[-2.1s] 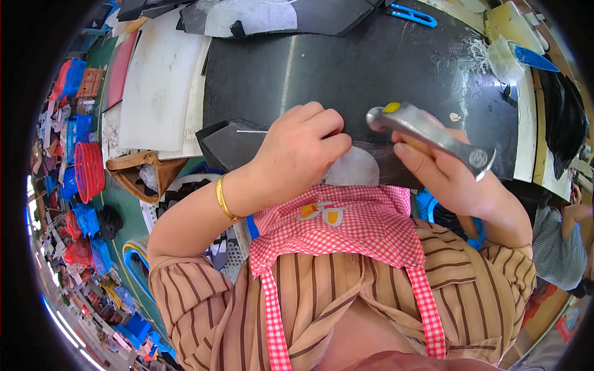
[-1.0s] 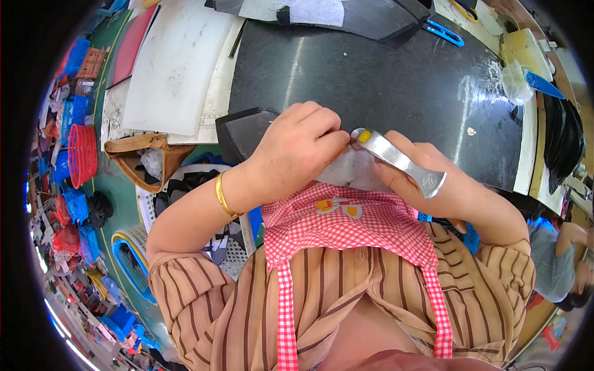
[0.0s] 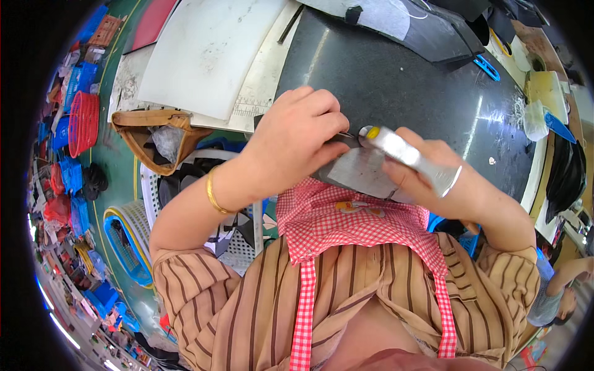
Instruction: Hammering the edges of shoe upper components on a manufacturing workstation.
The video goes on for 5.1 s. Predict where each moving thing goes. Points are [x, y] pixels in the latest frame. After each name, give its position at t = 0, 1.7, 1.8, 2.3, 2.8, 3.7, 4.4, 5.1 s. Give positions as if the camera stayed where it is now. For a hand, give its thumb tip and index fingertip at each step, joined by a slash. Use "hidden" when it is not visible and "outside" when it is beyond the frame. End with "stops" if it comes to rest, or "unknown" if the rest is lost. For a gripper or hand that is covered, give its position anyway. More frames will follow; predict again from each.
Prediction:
steel hammer with wooden handle: [407, 156] [368, 114] [349, 109] [386, 71] [455, 84] [487, 109] [445, 35] [486, 31]
black shoe upper with white patch: [364, 173] [362, 179] [361, 175] [350, 183] [172, 205] hidden hidden [209, 241]
black shoe upper with white patch: [376, 17] [376, 17] [376, 17] [376, 17] [376, 17] [384, 14] [383, 35] [276, 112]
left hand: [334, 146]/[340, 128] [299, 143]/[295, 122] [298, 146]/[296, 127] [301, 139]/[299, 115] [168, 258]/[162, 256] [382, 25]/[386, 1] [388, 57]/[397, 49] [276, 89]/[268, 85]
right hand: [388, 172]/[394, 151] [334, 140]/[351, 128] [329, 138]/[344, 126] [367, 99]/[359, 101] [449, 93]/[440, 94] [476, 127]/[466, 126] [458, 57]/[463, 40] [477, 29]/[487, 34]

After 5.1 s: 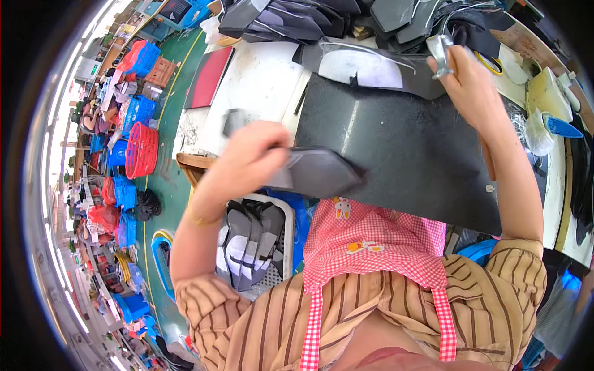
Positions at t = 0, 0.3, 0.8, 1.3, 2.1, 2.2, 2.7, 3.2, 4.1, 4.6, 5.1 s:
steel hammer with wooden handle: [445, 59] [484, 143] [466, 224] [464, 223] [462, 226] [462, 226] [478, 211] [498, 185] [462, 193] [462, 186] [428, 201]
black shoe upper with white patch: [283, 167] [377, 191] [407, 186] [393, 181] [402, 180] [404, 182] [404, 190] [394, 174] [390, 184] [381, 188] [384, 197]
left hand: [281, 153]/[277, 149] [405, 178]/[406, 174] [423, 164]/[421, 161] [429, 163]/[425, 158] [464, 169]/[464, 166] [443, 165]/[442, 159] [433, 180]/[441, 177] [429, 190]/[440, 186] [409, 187]/[415, 180] [396, 193]/[403, 184] [384, 188]/[389, 175]
right hand: [435, 63]/[450, 62] [452, 173]/[459, 155] [455, 230]/[459, 219] [453, 227]/[456, 217] [452, 229]/[458, 218] [451, 230]/[457, 219] [463, 221]/[456, 203] [478, 194]/[476, 179] [453, 205]/[457, 197] [441, 194]/[448, 189] [419, 209]/[420, 198]

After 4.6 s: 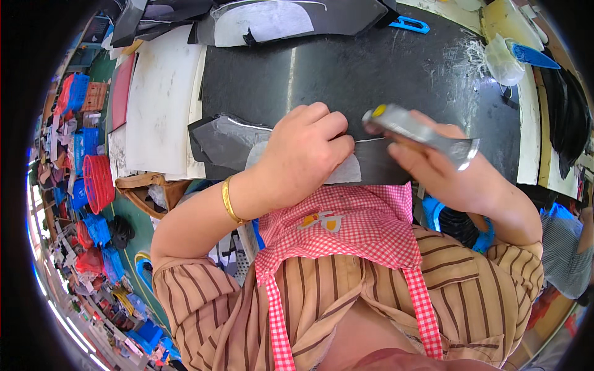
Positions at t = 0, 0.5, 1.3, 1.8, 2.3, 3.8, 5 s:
steel hammer with wooden handle: [420, 134] [380, 157] [363, 129] [329, 141] [316, 92] [490, 90] [431, 180]
black shoe upper with white patch: [306, 160] [318, 170] [312, 170] [307, 173] [308, 171] [160, 110] [160, 110]
black shoe upper with white patch: [264, 22] [264, 22] [264, 22] [264, 22] [264, 22] [286, 37] [319, 154]
left hand: [339, 155]/[344, 143] [321, 153]/[324, 135] [293, 161]/[290, 145] [282, 172]/[275, 151] [270, 171]/[258, 151] [234, 48]/[246, 27] [363, 112]/[365, 107]
right hand: [393, 149]/[402, 140] [369, 170]/[369, 156] [343, 149]/[356, 135] [312, 160]/[309, 146] [289, 150]/[286, 138] [449, 95]/[457, 61] [414, 197]/[424, 172]

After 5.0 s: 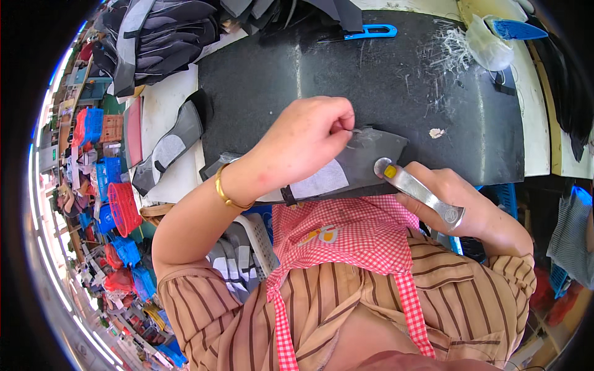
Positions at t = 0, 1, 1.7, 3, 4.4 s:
steel hammer with wooden handle: [418, 191] [443, 135] [412, 143] [363, 163] [322, 152]
black shoe upper with white patch: [306, 178] [311, 176] [307, 179] [317, 185] [314, 194]
left hand: [340, 133]/[340, 127] [359, 153]/[371, 137] [352, 154]/[360, 138] [325, 179]/[323, 165] [292, 194]/[280, 180]
right hand: [402, 210]/[409, 184] [418, 150]/[410, 127] [395, 161]/[403, 152] [351, 179]/[360, 168] [299, 184]/[301, 163]

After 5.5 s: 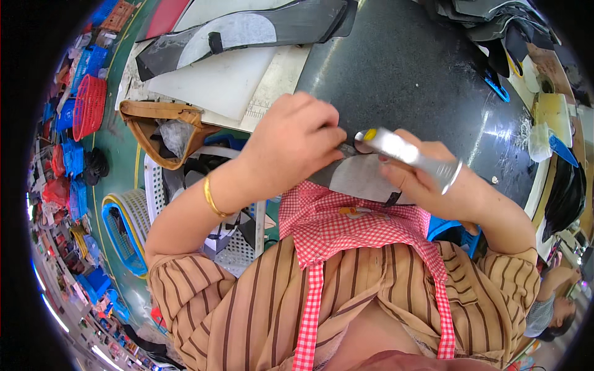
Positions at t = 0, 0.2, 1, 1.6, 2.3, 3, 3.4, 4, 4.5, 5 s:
steel hammer with wooden handle: [407, 155] [434, 124] [380, 136] [362, 126] [373, 88] [485, 122] [484, 151] [466, 154] hidden hidden
black shoe upper with white patch: [382, 179] [382, 177] [377, 177] [374, 179] [375, 176] [181, 208] [192, 279] stops
left hand: [329, 153]/[340, 131] [324, 158]/[338, 137] [311, 145]/[313, 121] [307, 138]/[304, 114] [312, 129]/[304, 106] [174, 249]/[172, 246] [240, 45]/[244, 32] unknown
right hand: [384, 170]/[385, 152] [392, 155]/[392, 136] [360, 158]/[371, 141] [343, 148]/[357, 135] [346, 120]/[357, 116] [470, 130]/[461, 122] [470, 159]/[464, 151] [449, 166]/[445, 153] unknown

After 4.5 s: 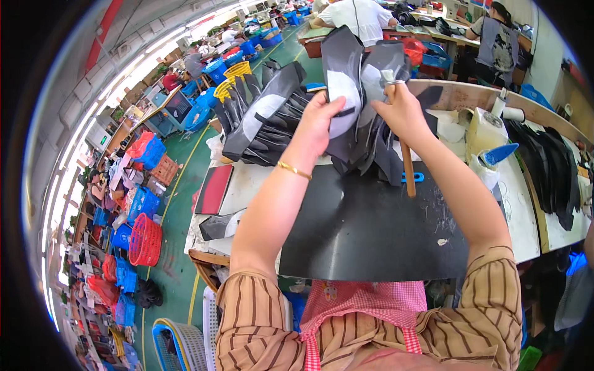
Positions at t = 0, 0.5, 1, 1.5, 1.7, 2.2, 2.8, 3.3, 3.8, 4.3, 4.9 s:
steel hammer with wooden handle: [391, 87] [380, 77] [399, 76] [366, 238] [411, 233] [444, 249] [456, 251] [445, 250] [432, 257] [425, 251] [408, 264]
black shoe upper with white patch: [343, 102] [311, 127] [264, 210] [268, 247] [324, 267] [366, 259] [375, 263] [370, 264] [366, 265] [367, 268] [363, 273]
left hand: [344, 98]/[346, 94] [321, 132]/[322, 119] [265, 220]/[260, 195] [247, 247]/[250, 222] [305, 292]/[316, 299] [415, 258]/[421, 247] [409, 258]/[415, 252] [404, 258]/[408, 250] [397, 265]/[403, 258] [382, 266]/[386, 259] [374, 269]/[377, 261]
right hand: [375, 102]/[389, 92] [365, 88]/[371, 88] [388, 85]/[399, 88] [355, 255]/[363, 239] [401, 263]/[403, 250] [431, 264]/[433, 250] [439, 262]/[446, 255] [432, 261]/[438, 255] [421, 263]/[431, 265] [412, 261]/[420, 261] [398, 272]/[401, 268]

